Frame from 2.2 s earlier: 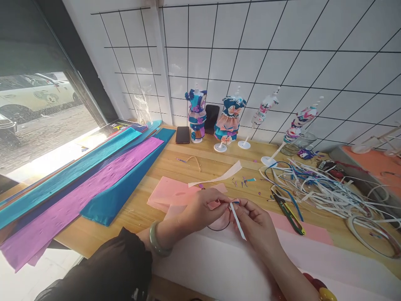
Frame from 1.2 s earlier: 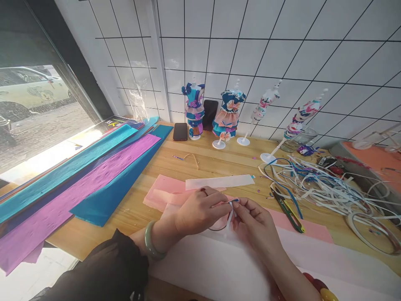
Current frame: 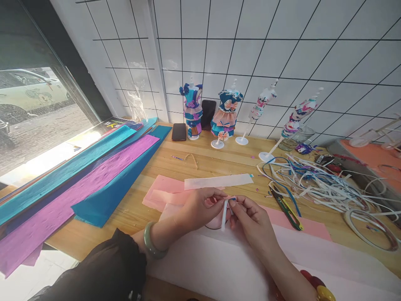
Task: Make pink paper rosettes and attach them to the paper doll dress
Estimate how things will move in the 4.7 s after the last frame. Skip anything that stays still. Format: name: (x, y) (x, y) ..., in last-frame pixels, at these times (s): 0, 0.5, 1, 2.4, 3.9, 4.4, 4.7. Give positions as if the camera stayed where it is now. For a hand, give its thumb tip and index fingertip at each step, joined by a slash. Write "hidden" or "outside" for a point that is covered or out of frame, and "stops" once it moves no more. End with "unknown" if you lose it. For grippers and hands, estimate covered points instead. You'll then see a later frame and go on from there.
thin dark wire hoop with blue tip: (217, 215) (217, 214) (217, 214) (211, 210) (213, 218) (212, 220) (213, 223)
narrow white tape strip: (224, 216) (225, 215) (215, 211) (228, 219) (231, 226) (233, 226) (224, 228)
left hand: (225, 202)/(229, 199) (224, 202)/(232, 204) (231, 202)/(230, 205) (222, 194)/(220, 198) (224, 204)/(223, 209) (224, 207)/(220, 212) (223, 211)/(220, 219)
right hand: (231, 201)/(227, 204) (230, 200)/(231, 194) (237, 196)/(230, 190) (233, 207)/(226, 213) (230, 208)/(222, 204) (227, 211)/(222, 213) (225, 216)/(220, 201)

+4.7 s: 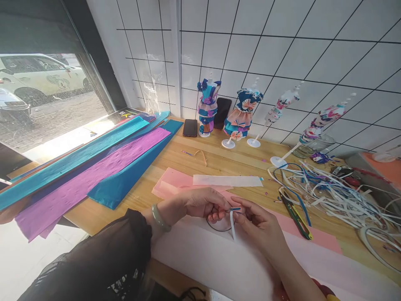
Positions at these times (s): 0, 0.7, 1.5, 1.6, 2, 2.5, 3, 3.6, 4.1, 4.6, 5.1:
thin dark wire hoop with blue tip: (221, 219) (220, 219) (225, 210) stops
narrow white tape strip: (232, 225) (232, 233) (233, 218) (232, 218) (227, 214) (227, 211) (231, 203) (243, 210) (235, 198) (235, 198) (232, 189)
left hand: (233, 208)/(229, 215) (230, 209)/(226, 215) (231, 203)/(239, 201) (232, 201)/(239, 200) (234, 201)/(239, 199) (238, 201)/(237, 205) (238, 204)/(235, 210) (230, 201)/(235, 208) (230, 202)/(236, 212) (234, 202)/(232, 198) (230, 201)/(227, 205)
right hand: (234, 214)/(229, 199) (234, 215)/(229, 209) (238, 203)/(234, 204) (238, 203)/(233, 202) (238, 203)/(232, 199) (239, 201)/(236, 190) (238, 202)/(235, 210) (240, 201)/(237, 211) (237, 201)/(232, 203) (240, 200)/(240, 210) (241, 200)/(238, 209)

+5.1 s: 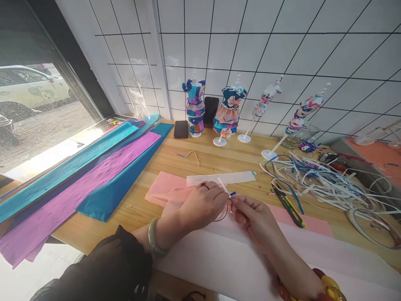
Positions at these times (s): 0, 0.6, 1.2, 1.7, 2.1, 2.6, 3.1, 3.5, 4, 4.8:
thin dark wire hoop with blue tip: (220, 209) (220, 209) (220, 208) (220, 207) (220, 208) (215, 208) (219, 208) (228, 201) (227, 200) (220, 207)
narrow white tape strip: (224, 187) (220, 185) (221, 189) (231, 196) (229, 193) (226, 190) (228, 183) (238, 194) (233, 220) (225, 229)
left hand: (223, 199)/(221, 203) (224, 200)/(221, 206) (224, 198)/(229, 208) (224, 199)/(228, 204) (226, 199)/(231, 208) (229, 194)/(225, 189) (228, 199)/(228, 195) (227, 209)/(237, 213) (228, 205)/(236, 201) (225, 200)/(231, 203)
right hand: (233, 198)/(232, 206) (230, 199)/(228, 206) (231, 198)/(228, 195) (231, 199)/(228, 191) (232, 199)/(230, 196) (229, 203)/(227, 203) (232, 198)/(228, 199) (238, 194)/(234, 197) (238, 195)/(235, 196) (231, 199)/(228, 196)

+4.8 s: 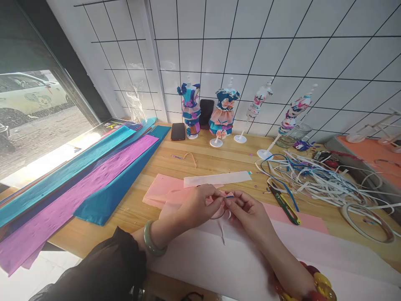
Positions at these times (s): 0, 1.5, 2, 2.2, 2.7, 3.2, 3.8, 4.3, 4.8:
thin dark wire hoop with blue tip: (217, 207) (215, 207) (215, 208) (215, 207) (211, 204) (209, 204) (209, 207) (214, 215) (214, 218)
narrow white tape strip: (222, 228) (218, 230) (212, 226) (210, 225) (219, 218) (217, 217) (217, 219) (216, 225) (217, 226)
black and yellow thread snips: (278, 196) (278, 196) (278, 196) (278, 196) (278, 196) (277, 193) (244, 207) (239, 215) (237, 218)
left hand: (221, 200)/(227, 203) (227, 199)/(229, 201) (224, 199)/(224, 203) (225, 199)/(224, 206) (224, 192)/(224, 199) (222, 191)/(220, 196) (225, 196)/(221, 200) (228, 208)/(224, 211) (229, 213)/(225, 216)
right hand: (227, 199)/(224, 196) (226, 200)/(223, 203) (226, 199)/(224, 191) (225, 201)/(224, 186) (237, 192)/(232, 180) (288, 205)/(278, 202) (248, 209)/(236, 206) (242, 218)/(243, 229) (239, 218)/(253, 232)

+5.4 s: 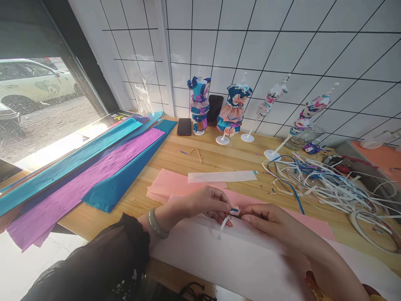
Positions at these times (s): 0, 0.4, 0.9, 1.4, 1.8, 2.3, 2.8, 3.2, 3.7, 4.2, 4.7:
thin dark wire hoop with blue tip: (219, 213) (215, 204) (213, 196) (213, 185) (218, 186) (220, 187) (224, 199) (229, 205) (227, 205) (224, 204) (222, 205)
narrow white tape strip: (223, 224) (222, 211) (224, 201) (249, 188) (252, 179) (246, 197) (253, 196) (261, 194) stops
black and yellow thread snips: (241, 217) (256, 207) (240, 198) (274, 186) (258, 194) (275, 193) (270, 189) stops
left hand: (236, 209)/(230, 212) (232, 192)/(227, 196) (223, 181)/(222, 184) (219, 177)/(218, 181) (223, 179)/(223, 183) (226, 183)/(226, 188) (233, 195)/(228, 205) (233, 204)/(229, 209) (232, 203)/(233, 209) (231, 196)/(230, 209) (231, 191)/(230, 210)
right hand: (243, 218)/(242, 230) (246, 213)/(239, 207) (224, 207)/(227, 204) (252, 192)/(259, 191) (253, 198)/(254, 190) (275, 195)/(277, 194) (246, 199)/(240, 187) (235, 207)/(227, 201) stops

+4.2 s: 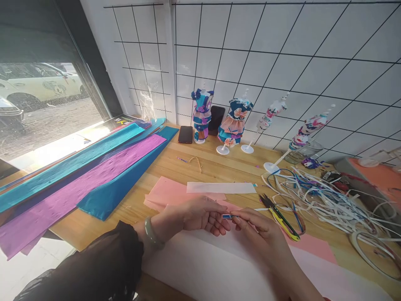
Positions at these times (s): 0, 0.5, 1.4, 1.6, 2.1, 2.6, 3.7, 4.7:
thin dark wire hoop with blue tip: (223, 217) (221, 219) (227, 212) (229, 213) (231, 212) (229, 208) (228, 211) (230, 207)
left hand: (230, 210)/(229, 223) (231, 204)/(228, 225) (231, 211)/(234, 216) (231, 213)/(236, 219) (233, 214)/(233, 216) (233, 216)/(230, 200) (228, 213)/(230, 202) (231, 209)/(228, 195)
right hand: (237, 221)/(228, 217) (237, 223)/(225, 217) (237, 212)/(230, 210) (234, 213)/(229, 214) (232, 216)/(228, 212) (238, 212)/(230, 210) (235, 214)/(227, 208) (238, 212)/(232, 209)

